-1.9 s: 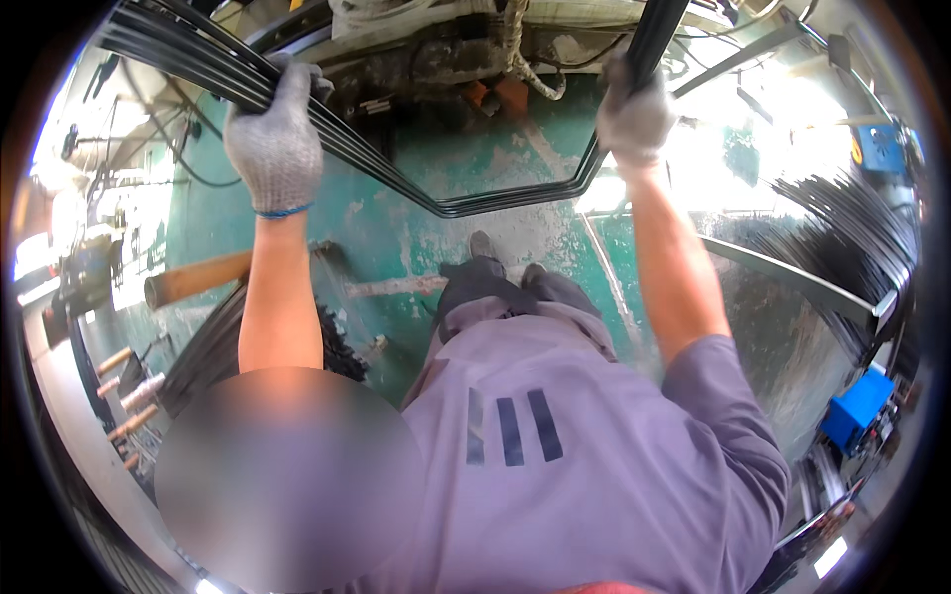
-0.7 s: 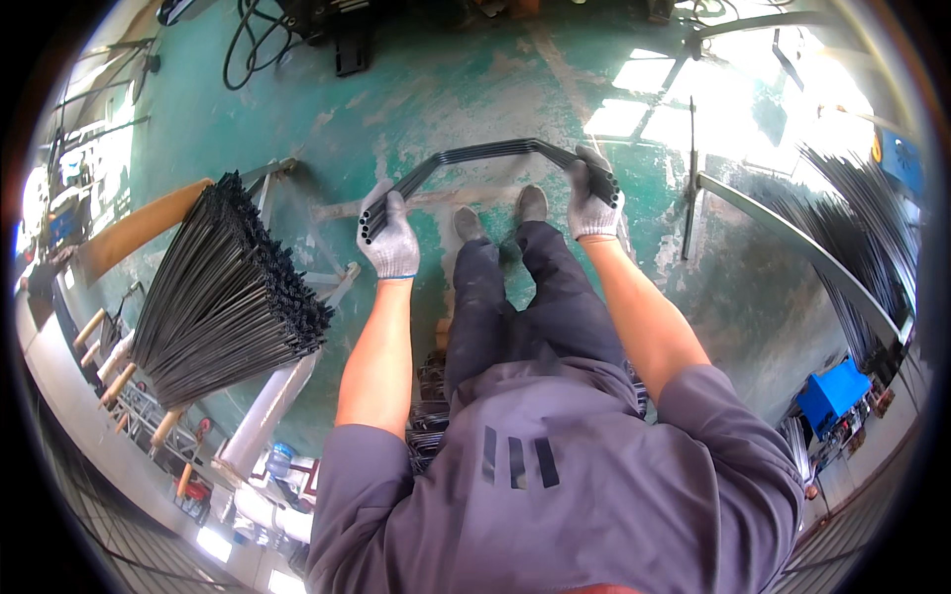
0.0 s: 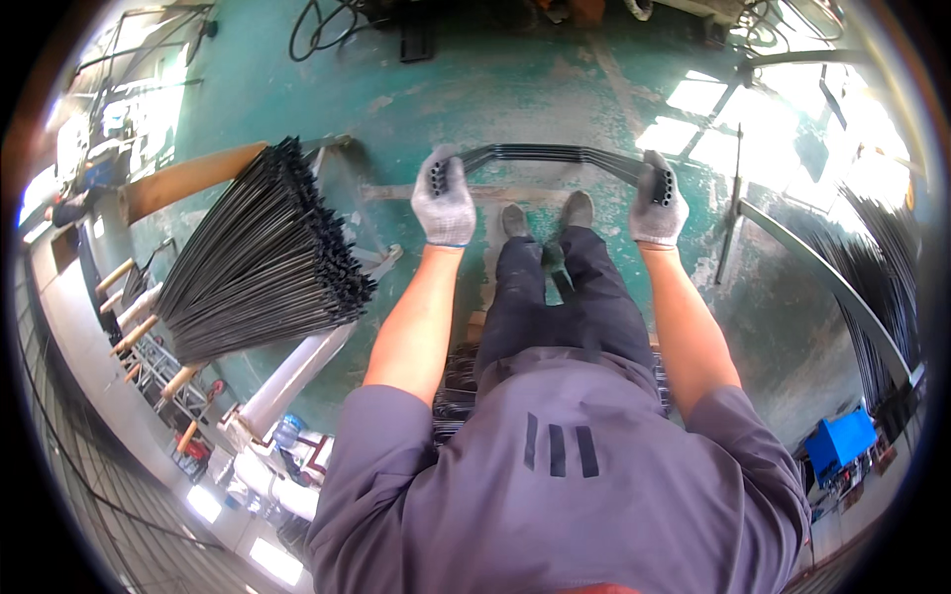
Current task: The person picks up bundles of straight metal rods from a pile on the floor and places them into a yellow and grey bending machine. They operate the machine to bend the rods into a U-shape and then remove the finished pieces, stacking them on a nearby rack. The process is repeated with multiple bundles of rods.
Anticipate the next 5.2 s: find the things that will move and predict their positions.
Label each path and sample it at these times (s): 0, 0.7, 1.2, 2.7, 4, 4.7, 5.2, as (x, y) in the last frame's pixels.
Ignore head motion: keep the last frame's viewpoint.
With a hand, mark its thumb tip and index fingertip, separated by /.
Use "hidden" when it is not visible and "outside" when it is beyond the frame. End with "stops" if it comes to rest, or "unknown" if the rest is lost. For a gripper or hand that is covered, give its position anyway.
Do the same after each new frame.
bundle of black metal rods: (538, 151) (530, 158) (528, 165) (548, 171) (508, 172) (548, 172) (537, 168)
left hand: (453, 163)/(448, 152) (454, 183)/(445, 171) (459, 200)/(443, 183) (450, 186)/(445, 173) (457, 198)/(453, 187) (463, 203)/(453, 189) (470, 197)/(460, 184)
right hand: (646, 169)/(651, 157) (642, 181)/(648, 168) (642, 194)/(657, 180) (664, 169)/(666, 164) (511, 144)/(528, 135) (459, 188)/(460, 178) (461, 188)/(463, 182)

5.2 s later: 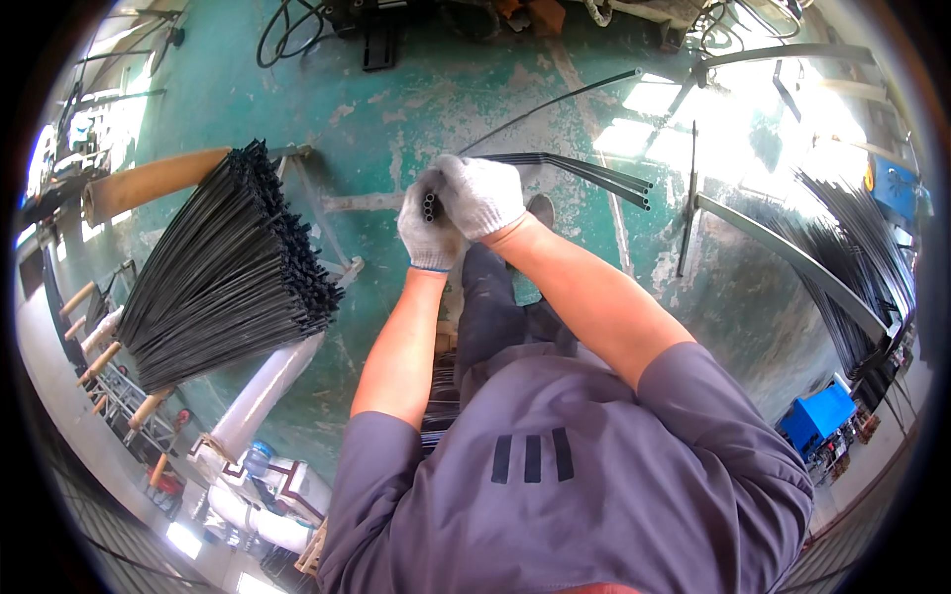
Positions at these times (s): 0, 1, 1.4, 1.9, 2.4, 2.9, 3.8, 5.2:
left hand: (445, 191)/(435, 178) (436, 178)/(429, 167) (431, 174)/(425, 162) (430, 187)/(421, 175) (429, 188)/(423, 179) (433, 203)/(427, 193) (428, 197)/(420, 187) (419, 196)/(412, 187)
right hand: (440, 178)/(442, 172) (517, 206)/(517, 173) (620, 143)/(623, 133) (622, 137)/(614, 133) (620, 144)/(617, 146) (613, 169)/(624, 142) (614, 164)/(620, 150) (585, 161)/(593, 155)

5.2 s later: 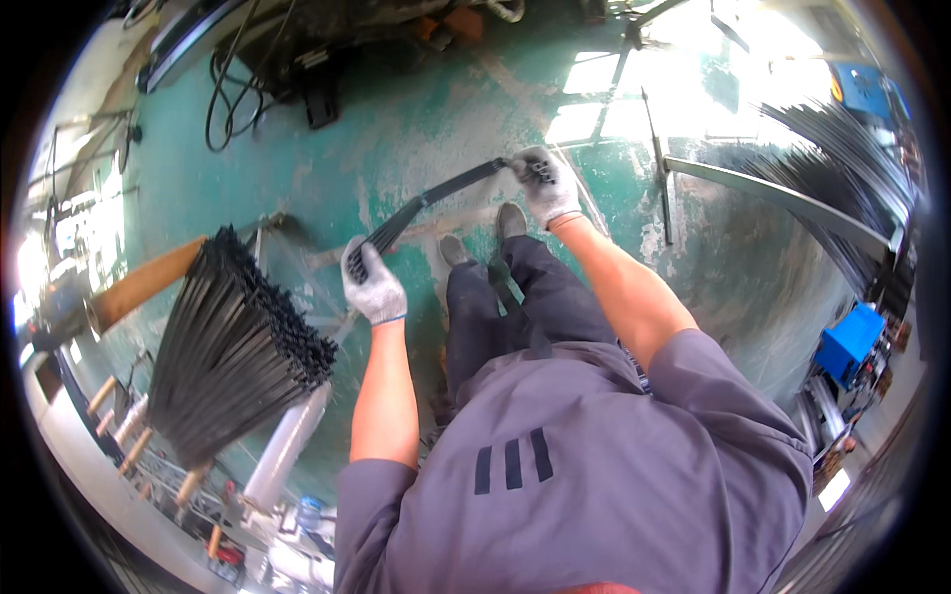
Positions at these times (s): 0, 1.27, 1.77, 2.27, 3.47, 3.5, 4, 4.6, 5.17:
bundle of black metal rods: (458, 183) (828, 338) (894, 289) hidden hidden hidden hidden hidden hidden
bundle of black metal rods: hidden hidden hidden hidden hidden hidden hidden (250, 396) (247, 431)
left hand: (365, 247)/(358, 240) (801, 127)/(800, 150) (766, 75)/(766, 88) (666, 94)/(669, 97) (345, 413)/(350, 401) (342, 417)/(347, 405) (339, 431)/(345, 422) (294, 432)/(295, 424) (273, 405)/(280, 391)
right hand: (513, 168)/(519, 159) (814, 288)/(812, 277) (874, 195)/(860, 193) (827, 143)/(830, 158) (289, 355)/(261, 324) (287, 363)/(258, 332) (301, 391)/(268, 372) (280, 374)/(274, 344) (273, 381)/(281, 351)

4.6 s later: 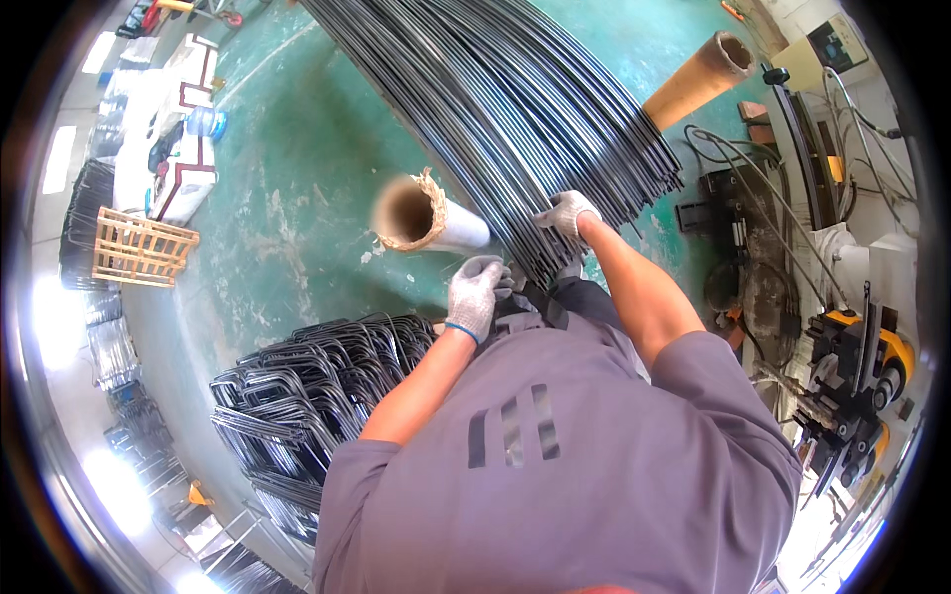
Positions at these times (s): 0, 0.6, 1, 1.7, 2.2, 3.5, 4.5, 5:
bundle of black metal rods: (483, 148) (470, 162) (565, 241) (786, 358) (848, 351) (857, 372) (873, 352) (862, 341)
left hand: (497, 265)/(500, 261) (536, 242)/(541, 245) (582, 209)/(588, 222) (819, 307)/(822, 305) (852, 158)/(855, 165) (869, 221)/(870, 234) (869, 190)/(870, 204) (792, 26)/(799, 42)
right hand: (535, 223)/(554, 206) (586, 271)/(609, 282) (667, 451)/(669, 456) (770, 430)/(776, 420) (818, 465)/(816, 455) (852, 408)/(846, 404) (780, 371)/(780, 367) (730, 372)/(727, 372)

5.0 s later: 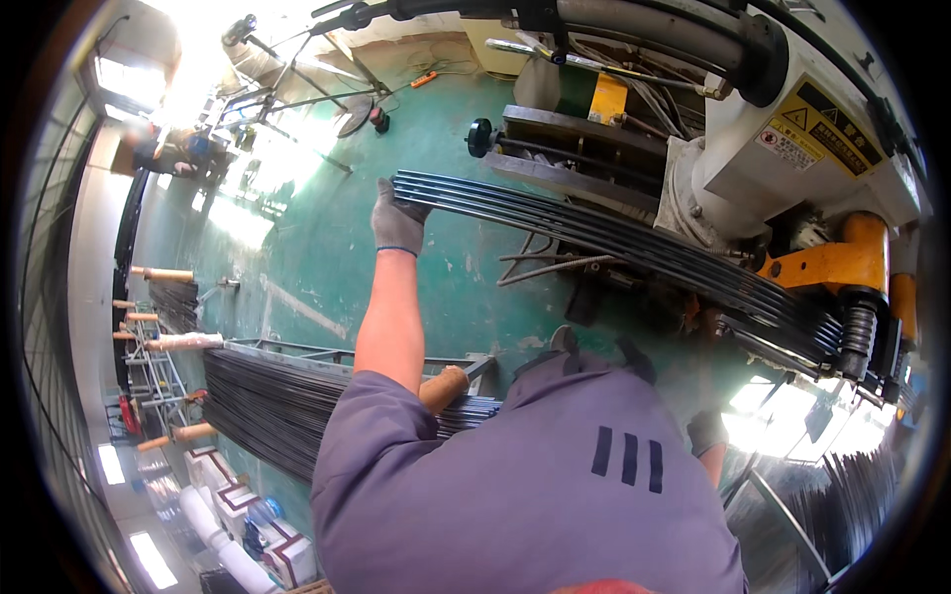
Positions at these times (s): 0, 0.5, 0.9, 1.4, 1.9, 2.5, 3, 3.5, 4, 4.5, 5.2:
bundle of black metal rods: (788, 309) (825, 345) (803, 336) (803, 336) (803, 336) (856, 338) (875, 372) (831, 304) (816, 289) stops
left hand: (380, 182)/(406, 174) (387, 176)/(409, 168) (431, 223)/(454, 219) (672, 293)/(667, 291) (634, 272)/(647, 280) (666, 224)/(667, 206) (813, 157)/(781, 114) unknown
right hand: (699, 431)/(699, 430) (726, 407)/(718, 408) (719, 395)/(712, 401) (772, 399)/(763, 406) (754, 431)/(747, 431) (845, 364)/(841, 356) (856, 363)/(845, 358) (868, 348)/(869, 336) (875, 332)/(878, 331) (873, 323)/(875, 319) (877, 332)/(879, 324)

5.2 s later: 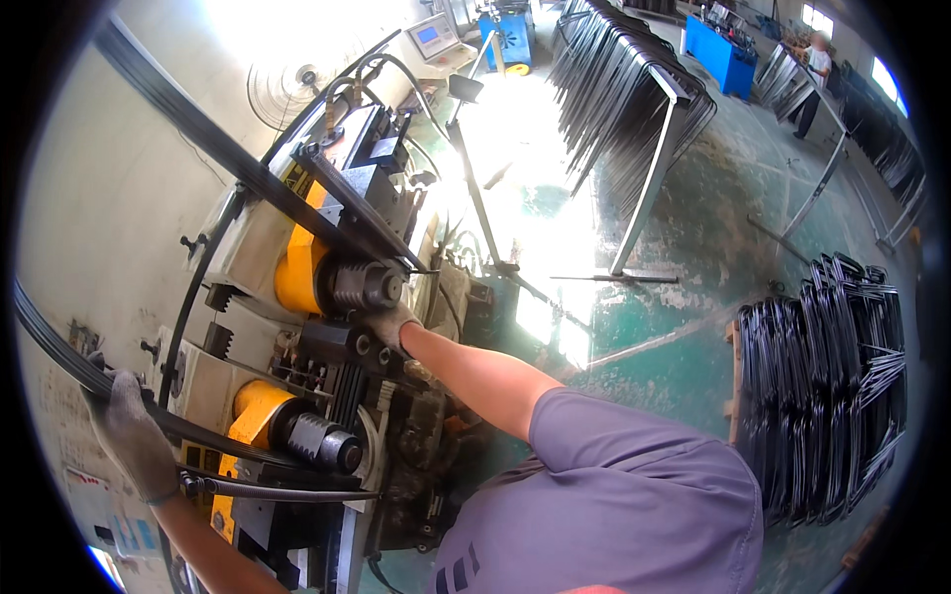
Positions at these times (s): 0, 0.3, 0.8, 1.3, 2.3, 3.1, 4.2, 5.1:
bundle of black metal rods: (349, 389) (347, 390) (365, 390) (373, 391) (454, 357) (679, 113) hidden hidden
left hand: (118, 373)/(104, 353) (115, 381)/(102, 361) (96, 409)/(92, 390) (97, 421)/(100, 420) (185, 583)/(183, 566) (625, 267)/(630, 261) (638, 208)/(635, 212) unknown
right hand: (352, 316)/(353, 299) (351, 317)/(352, 298) (368, 336)/(362, 328) (370, 332)/(368, 327) (443, 311)/(439, 311) (689, 83)/(693, 81) (662, 82)/(669, 68) (576, 415)/(556, 412)

